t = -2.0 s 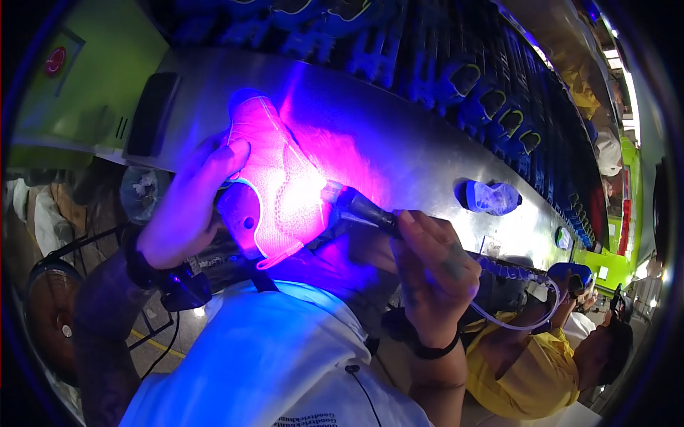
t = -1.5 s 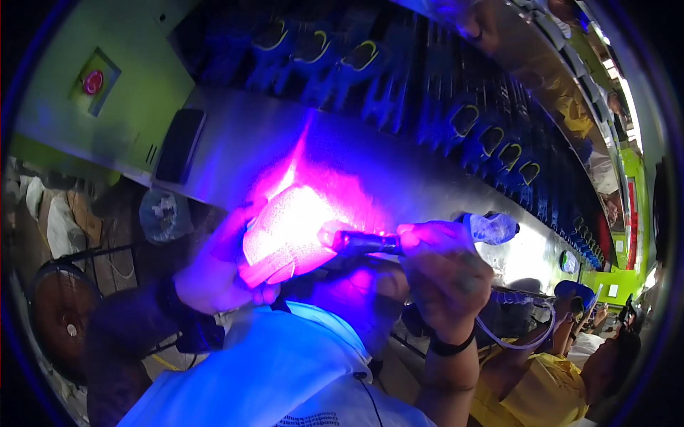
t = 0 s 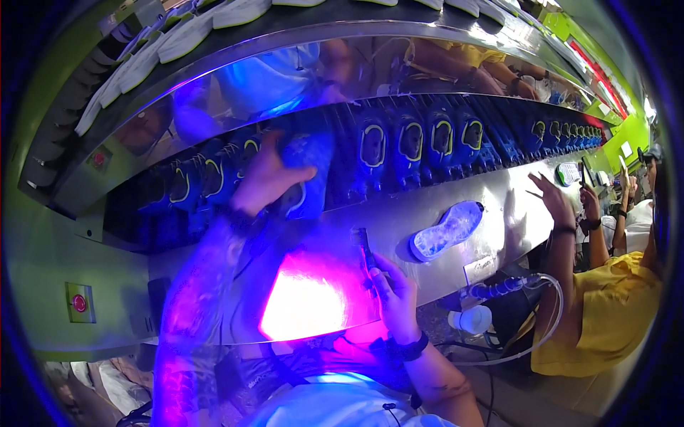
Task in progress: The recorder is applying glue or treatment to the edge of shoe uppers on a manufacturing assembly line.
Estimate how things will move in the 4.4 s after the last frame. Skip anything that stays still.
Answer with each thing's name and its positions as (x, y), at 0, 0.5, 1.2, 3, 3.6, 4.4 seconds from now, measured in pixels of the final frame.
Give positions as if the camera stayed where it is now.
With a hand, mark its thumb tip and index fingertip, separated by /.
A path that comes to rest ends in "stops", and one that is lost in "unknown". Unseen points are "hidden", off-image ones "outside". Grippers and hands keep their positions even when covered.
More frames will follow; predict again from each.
glue brush with hose: (366, 254) (363, 261) (372, 257) (287, 351) (284, 357) (302, 366)
blue lasted shoe upper: (307, 171) (330, 170) stops
left hand: (306, 170)/(281, 135) (279, 147)/(268, 120) (270, 151)/(260, 131) (288, 423)/(287, 410) (286, 417)/(278, 409) (281, 377)/(215, 346)
right hand: (370, 273)/(370, 256) (371, 282)/(370, 266) (381, 276)/(379, 263) (303, 364)/(298, 346) (302, 370)/(297, 352) (326, 391)/(319, 370)

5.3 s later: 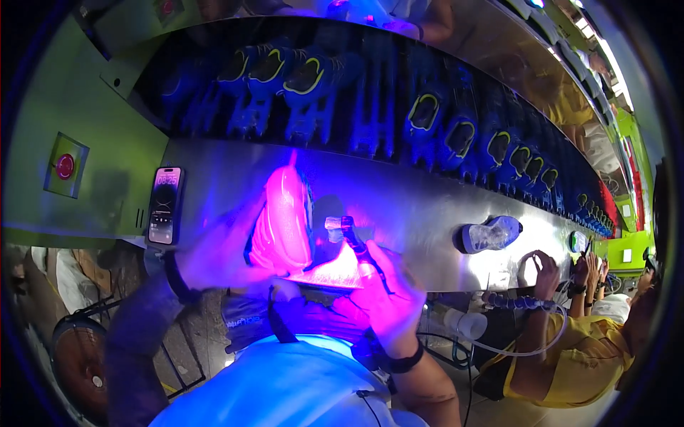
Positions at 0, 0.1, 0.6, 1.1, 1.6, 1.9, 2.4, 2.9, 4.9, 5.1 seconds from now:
glue brush with hose: (353, 237) (354, 246) (348, 274) (342, 310) (327, 298) (334, 298) (334, 285) (335, 292) (399, 231) (391, 232)
blue lasted shoe upper: (284, 222) (288, 257) (287, 285) (282, 283) (268, 277) (259, 267) (260, 274) (279, 290) (412, 122) (412, 122)
blue lasted shoe upper: (307, 75) (307, 75) (307, 75) (307, 75) (307, 75) (307, 75) (307, 75) (307, 75) hidden (343, 97)
left hand: (276, 282)/(266, 194) (281, 319)/(264, 224) (279, 351)/(264, 252) (277, 335)/(260, 247) (265, 308)/(248, 229) (254, 272)/(236, 211) (234, 248)/(249, 245) (263, 327)/(254, 269) (382, 78)/(372, 54) (359, 105)/(354, 92)
right hand: (361, 270)/(367, 246) (368, 278)/(375, 248) (367, 305)/(367, 274) (354, 332)/(358, 307) (352, 326)/(348, 298) (359, 328)/(355, 299) (370, 310)/(363, 289) (379, 304)/(366, 289) (401, 253)/(404, 235) (400, 255)/(400, 237)

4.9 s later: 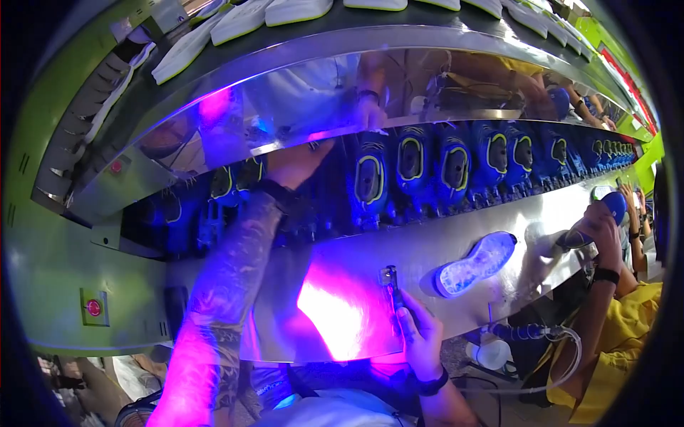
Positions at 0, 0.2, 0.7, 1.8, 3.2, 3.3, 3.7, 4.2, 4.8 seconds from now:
glue brush with hose: (393, 290) (386, 293) (398, 295) (297, 340) (301, 390) (303, 393) (304, 387) (274, 349) (254, 346)
blue lasted shoe upper: hidden hidden hidden (277, 379) (252, 381) (248, 382) (243, 376) (222, 345) (255, 371)
blue lasted shoe upper: hidden (299, 179) (321, 192) stops
left hand: (332, 142)/(314, 120) (324, 174)/(318, 162) (304, 169)/(298, 155) outside (282, 409)/(261, 396) (285, 405)/(252, 388) (277, 394)/(221, 359) (246, 365)/(197, 306) (258, 416)/(238, 347)
right hand: (399, 311)/(401, 291) (399, 313)/(398, 294) (402, 308)/(402, 289) (314, 355)/(311, 339) (318, 411)/(313, 391) (319, 414)/(313, 394) (326, 409)/(311, 392) (296, 372)/(284, 351) (274, 371)/(262, 349)

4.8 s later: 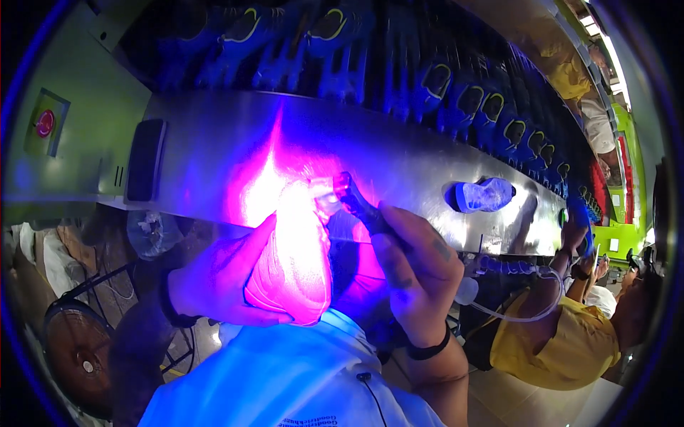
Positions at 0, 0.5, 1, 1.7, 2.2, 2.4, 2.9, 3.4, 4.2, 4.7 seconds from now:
glue brush with hose: (358, 205) (347, 239) (343, 243) (325, 253) (325, 237) (326, 230) (318, 223) (317, 230) (392, 177) (396, 188)
blue lasted shoe upper: (293, 254) (277, 238) (271, 242) (241, 222) (235, 219) (243, 225) (250, 235) (249, 246) (413, 61) (410, 73)
blue lasted shoe upper: (328, 25) (328, 25) (328, 25) (328, 25) (328, 25) (328, 25) (328, 25) (328, 25) (328, 25) (339, 63)
left hand: (278, 326)/(272, 214) (263, 316)/(259, 207) (263, 312)/(253, 200) (234, 237)/(215, 163) (204, 197)/(226, 177) (195, 196)/(231, 190) (221, 266)/(246, 242) (221, 249)/(267, 266) (398, 72)/(393, 44) (352, 46)/(348, 19)
right hand: (376, 247)/(380, 209) (362, 271)/(364, 238) (355, 270)/(357, 243) (347, 285)/(344, 254) (358, 272)/(355, 240) (365, 259)/(359, 229) (371, 243)/(362, 213) (342, 249)/(342, 227) (394, 198)/(398, 182) (393, 206)/(396, 190)

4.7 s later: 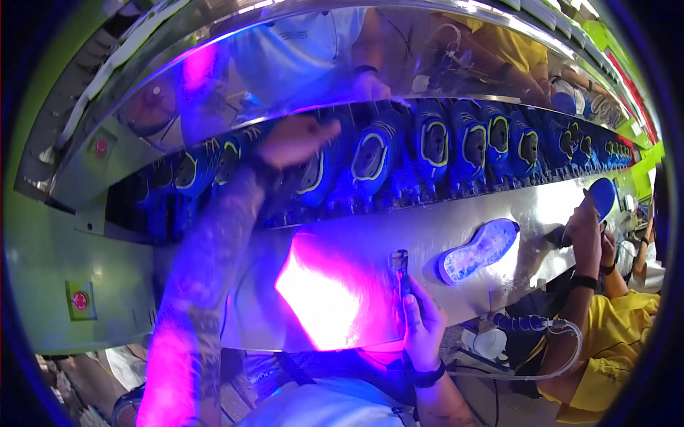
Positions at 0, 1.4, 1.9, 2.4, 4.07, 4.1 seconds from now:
glue brush with hose: (402, 278) (352, 298) (296, 311) (303, 329) (310, 386) (309, 385)
blue lasted shoe upper: hidden (238, 380) (278, 360) (275, 359) (250, 374) (249, 374)
blue lasted shoe upper: (311, 169) (304, 194) stops
left hand: (317, 142)/(302, 112) (276, 382)/(202, 368) (309, 411)/(303, 407) (306, 416)/(304, 416) (292, 387)/(214, 353) (288, 386)/(212, 349)
right hand: (403, 298)/(404, 278) (370, 326)/(370, 299) (319, 328)/(315, 310) (321, 351)/(318, 332) (336, 410)/(323, 396) (336, 408)/(321, 393)

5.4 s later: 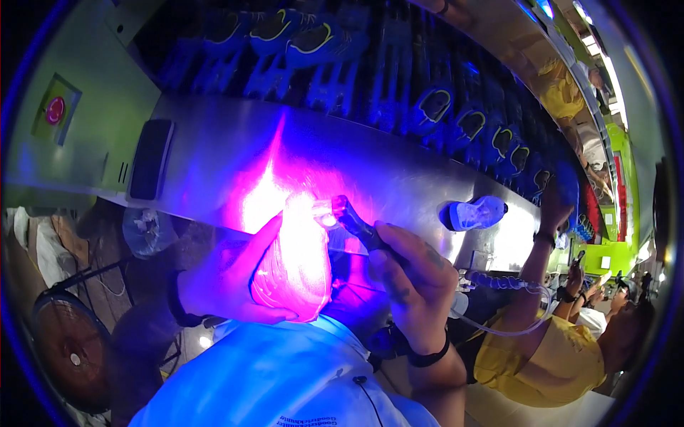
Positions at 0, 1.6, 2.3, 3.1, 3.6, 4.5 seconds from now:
glue brush with hose: (355, 222) (320, 267) (323, 240) (312, 267) (313, 249) (388, 206)
blue lasted shoe upper: (294, 258) (250, 233) (254, 228) (250, 268) (239, 271) (371, 91)
left hand: (286, 323)/(279, 216) (240, 243)/(226, 178) (217, 252)/(220, 205) (220, 267)/(259, 268) (219, 249)/(260, 263) (339, 71)/(348, 45)
right hand: (375, 258)/(379, 230) (339, 295)/(338, 268) (364, 266)/(355, 246) (351, 290)/(351, 265) (330, 267)/(333, 244) (390, 227)/(393, 211)

